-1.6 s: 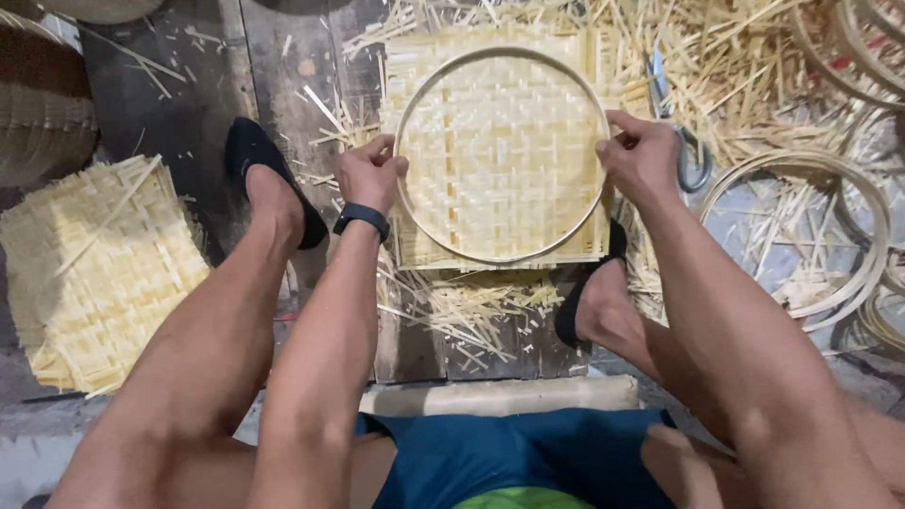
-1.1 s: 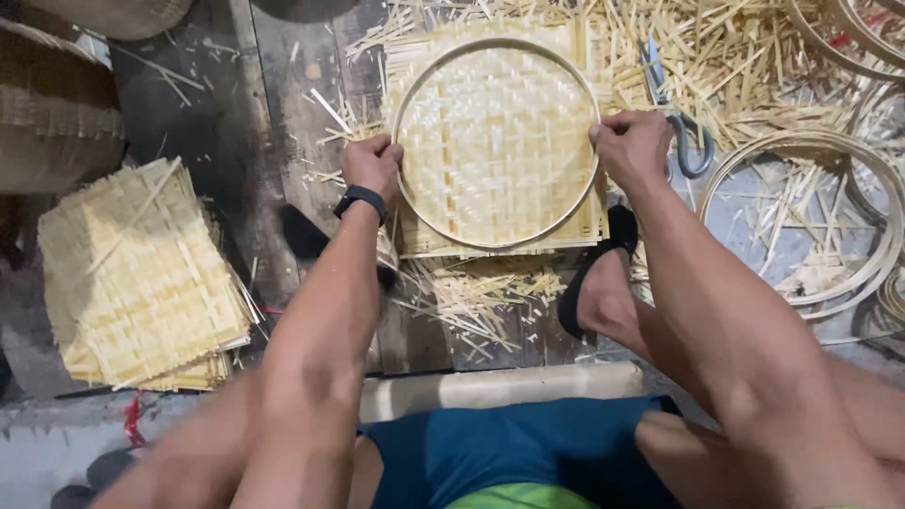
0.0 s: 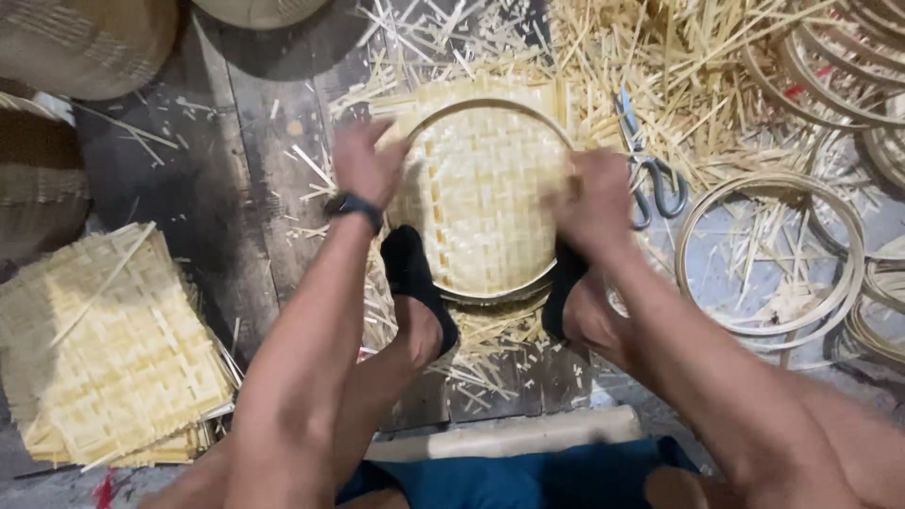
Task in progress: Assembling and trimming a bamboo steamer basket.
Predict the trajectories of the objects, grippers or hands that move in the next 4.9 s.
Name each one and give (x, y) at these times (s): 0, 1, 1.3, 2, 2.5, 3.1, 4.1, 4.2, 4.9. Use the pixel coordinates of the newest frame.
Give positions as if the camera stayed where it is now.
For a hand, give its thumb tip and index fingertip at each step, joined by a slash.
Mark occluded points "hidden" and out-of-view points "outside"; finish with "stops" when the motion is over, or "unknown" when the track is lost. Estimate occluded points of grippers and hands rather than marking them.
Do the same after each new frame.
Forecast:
bamboo hoop: (485, 199) (493, 187) (491, 191) (467, 206) (473, 188) (486, 209) (490, 206) (491, 198) (484, 210)
woven bamboo mat: (484, 195) (493, 181) (492, 188) (467, 206) (474, 181) (493, 293) (521, 112) (522, 104) (476, 118)
large metal scissors: (639, 158) (639, 158) (639, 158) (639, 158) (639, 158) (639, 158) (608, 186) (611, 170) (599, 172)
left hand: (410, 142)/(393, 122) (475, 82)/(464, 106) (400, 92)/(399, 111) (341, 182)/(342, 190) (361, 171)/(379, 163) (406, 169)/(358, 164) (548, 221)/(520, 151) (548, 225)/(527, 154) (505, 258)/(533, 198)
right hand: (546, 193)/(571, 162) (507, 69)/(514, 82) (552, 91)/(552, 127) (719, 205)/(713, 198) (594, 144)/(567, 179) (622, 180)/(635, 170) (615, 208)/(640, 196) (614, 201)/(641, 180) (616, 188)/(632, 178)

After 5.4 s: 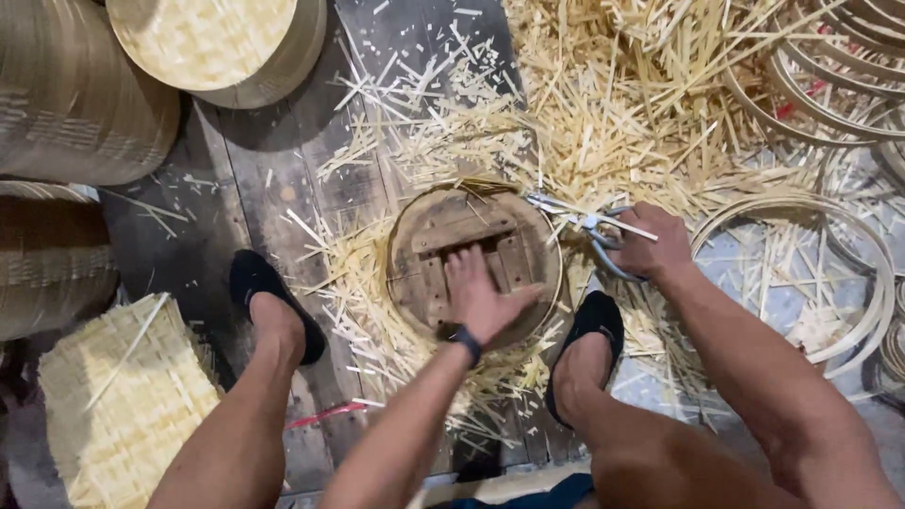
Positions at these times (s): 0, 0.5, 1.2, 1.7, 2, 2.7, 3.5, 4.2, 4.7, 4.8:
woven bamboo mat: (474, 184) (501, 184) (442, 184) (470, 181) (454, 185) (463, 183) (479, 178) hidden hidden hidden
large metal scissors: (588, 221) (590, 218) (596, 205) (576, 213) (565, 210) (562, 209) (570, 215) (600, 202) (645, 193) (645, 193)
left hand: (537, 297)/(498, 245) (529, 321)/(503, 257) (494, 310)/(484, 251) (524, 303)/(482, 229) (514, 323)/(499, 241) (537, 277)/(476, 241) (493, 315)/(494, 265) (475, 322)/(498, 282) (495, 190)/(487, 187) (496, 197)/(485, 197)
right hand: (600, 246)/(617, 226) (594, 236)/(619, 216) (602, 233)/(629, 224) (588, 241)/(615, 220) (579, 237)/(607, 214) (562, 237)/(597, 201) (578, 239)/(608, 212) (600, 222)/(622, 216) (550, 270)/(562, 267) (550, 265)/(556, 268)

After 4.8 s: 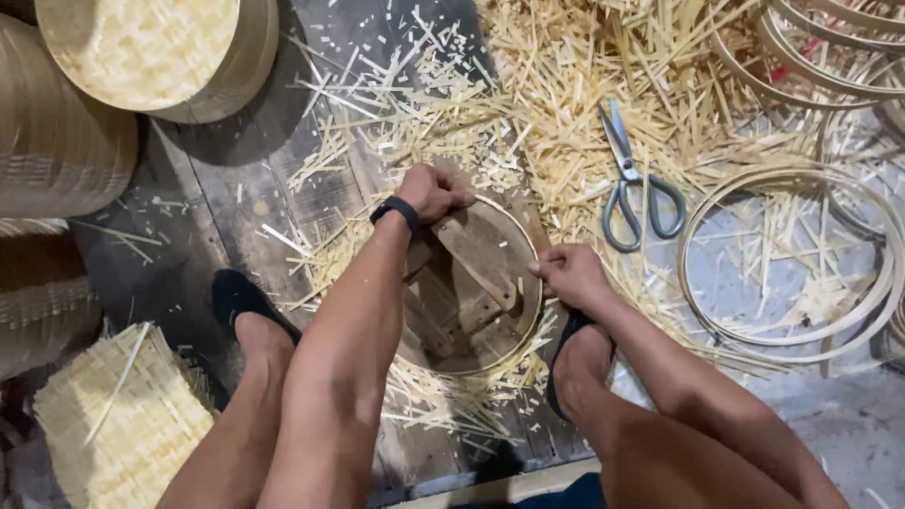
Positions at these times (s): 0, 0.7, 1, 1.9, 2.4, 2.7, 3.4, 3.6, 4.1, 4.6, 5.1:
bamboo hoop: (455, 283) (456, 281) (454, 283) (460, 258) (482, 232) (372, 195) (440, 237) (446, 241) (195, 8) (153, 4) (185, 9)
woven bamboo mat: hidden hidden hidden hidden (475, 236) (374, 201) (443, 239) (445, 245) (195, 17) (151, 10) (185, 17)
round wooden mold: (458, 283) (454, 282) (451, 285) (457, 262) (500, 273) (562, 290) (507, 273) (492, 268) (456, 257) stops
left hand: (469, 199)/(458, 200) (369, 257)/(366, 262) (354, 285)/(346, 298) (433, 335)/(429, 348) (435, 329)/(405, 281) (261, 262)/(277, 250) (437, 234)/(405, 203) (541, 305)/(526, 267) (243, 123)/(259, 120) (197, 96)/(213, 78) (191, 278)/(158, 238)
right hand: (531, 266)/(538, 267) (528, 291)/(538, 284) (525, 303)/(533, 298) (542, 286)/(554, 281) (543, 230)/(494, 211) (590, 247)/(543, 241) (555, 298)/(553, 315) (561, 298)/(556, 310) (566, 300)/(558, 311) (573, 311)/(564, 313) (566, 301)/(566, 308)

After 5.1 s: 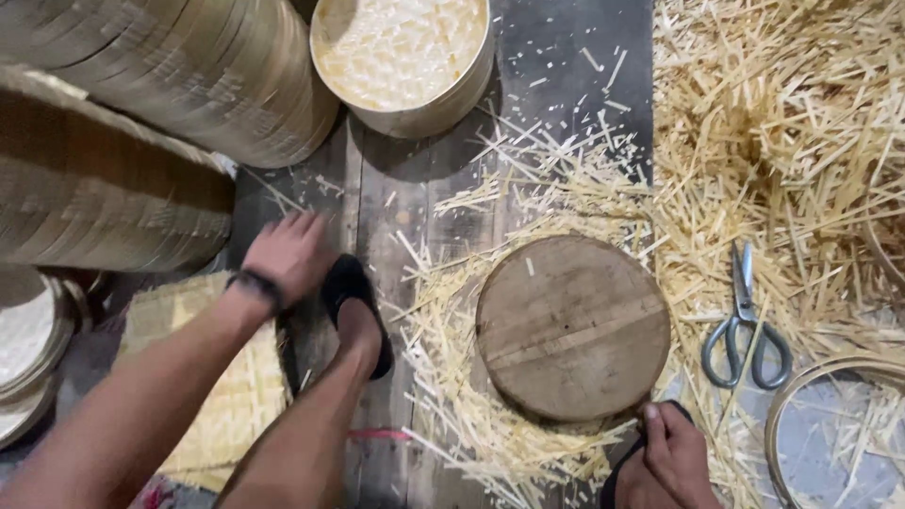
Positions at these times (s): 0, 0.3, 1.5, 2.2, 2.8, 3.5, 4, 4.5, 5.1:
woven bamboo mat: (205, 375) (199, 370) (584, 310) (582, 322) (584, 319) (566, 317) (593, 329) stops
bamboo hoop: (860, 452) (860, 452) (860, 452) (860, 452) (860, 452) outside outside outside (759, 498)
left hand: (331, 258)/(323, 214) (301, 371)/(247, 361) (535, 434)/(549, 419) (492, 319)/(466, 328) (497, 324)/(482, 322) (500, 325)/(456, 294) (514, 302)/(460, 271) (673, 366)/(668, 336) (597, 351)/(628, 381)
right hand: (651, 410)/(646, 417) (643, 403)/(642, 415) (773, 343)/(695, 345) (598, 373)/(610, 341) (581, 382)/(582, 336) (797, 481)/(800, 476) outside outside outside/(784, 492)

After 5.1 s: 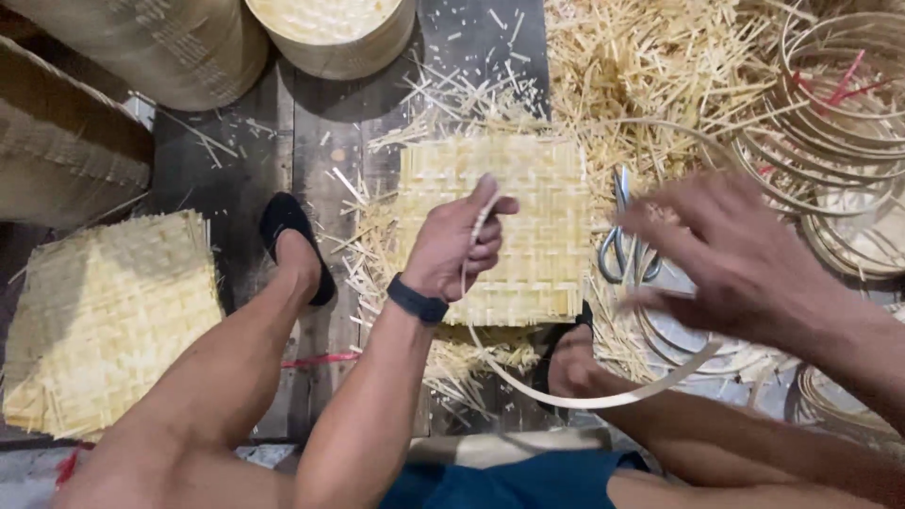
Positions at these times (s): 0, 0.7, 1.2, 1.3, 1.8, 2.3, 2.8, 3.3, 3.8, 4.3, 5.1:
bamboo hoop: (608, 266) (602, 283) (628, 324) (629, 321) (535, 174) (489, 156) (489, 219) (483, 222) (481, 227) (489, 239) (501, 228)
left hand: (485, 178)/(513, 211) (516, 199)/(533, 206) (490, 157)/(509, 245) (487, 156)/(507, 245) (375, 139)/(402, 160) (361, 172)/(384, 159) (403, 232)/(394, 231) (399, 235)/(393, 230) (400, 243)/(392, 238) (411, 224)/(396, 208) (497, 136)/(487, 154)
right hand: (619, 314)/(615, 229) (552, 205)/(600, 162) (515, 226)/(569, 224) (513, 231)/(562, 214) (696, 111)/(649, 149) (613, 152)/(607, 149) (569, 208)/(573, 201) (562, 218)/(568, 214) (565, 219)/(568, 216) (556, 229)/(568, 214) (519, 136)/(520, 138)

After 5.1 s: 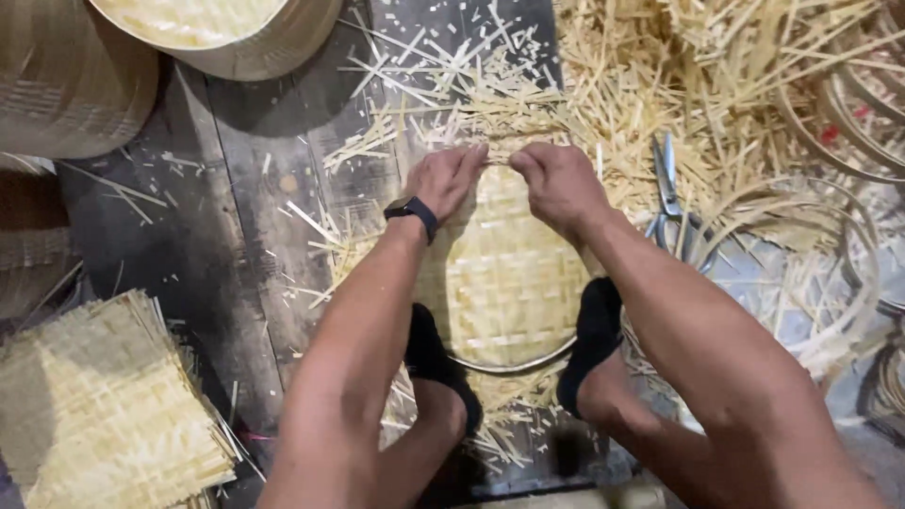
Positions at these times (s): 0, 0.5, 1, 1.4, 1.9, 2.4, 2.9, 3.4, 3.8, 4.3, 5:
round wooden mold: hidden hidden hidden hidden (501, 276) (475, 284) (481, 291) (489, 289) (496, 292) (482, 294) (481, 298)
large metal scissors: (670, 209) (670, 209) (670, 209) (670, 209) (670, 209) (670, 209) (650, 260) (609, 274) (607, 256) (623, 267) (592, 258)
woven bamboo mat: (502, 266) (499, 262) (480, 242) (475, 282) (504, 385) (478, 378) (496, 385) (499, 193) (480, 200) stops
bamboo hoop: (502, 266) (499, 262) (480, 244) (475, 285) (500, 278) (475, 286) (481, 293) (488, 289) (496, 292) (482, 294) (481, 298)
left hand: (484, 151)/(476, 167) (463, 138)/(449, 164) (322, 238)/(327, 262) (357, 264)/(376, 266) (389, 265)/(405, 263) (407, 284)/(383, 287) (472, 254)/(400, 252) (549, 295)/(519, 246) (541, 327)/(534, 258) (501, 349)/(539, 290) (544, 332)/(492, 273)
right hand: (512, 159)/(515, 156) (564, 169)/(565, 196) (718, 219)/(741, 224) (578, 252)/(560, 272) (626, 247)/(586, 257) (656, 288)/(661, 288) (628, 304)/(644, 288) (602, 295)/(628, 265) (607, 271)/(639, 251) (611, 274)/(637, 260) (587, 272)/(622, 253)

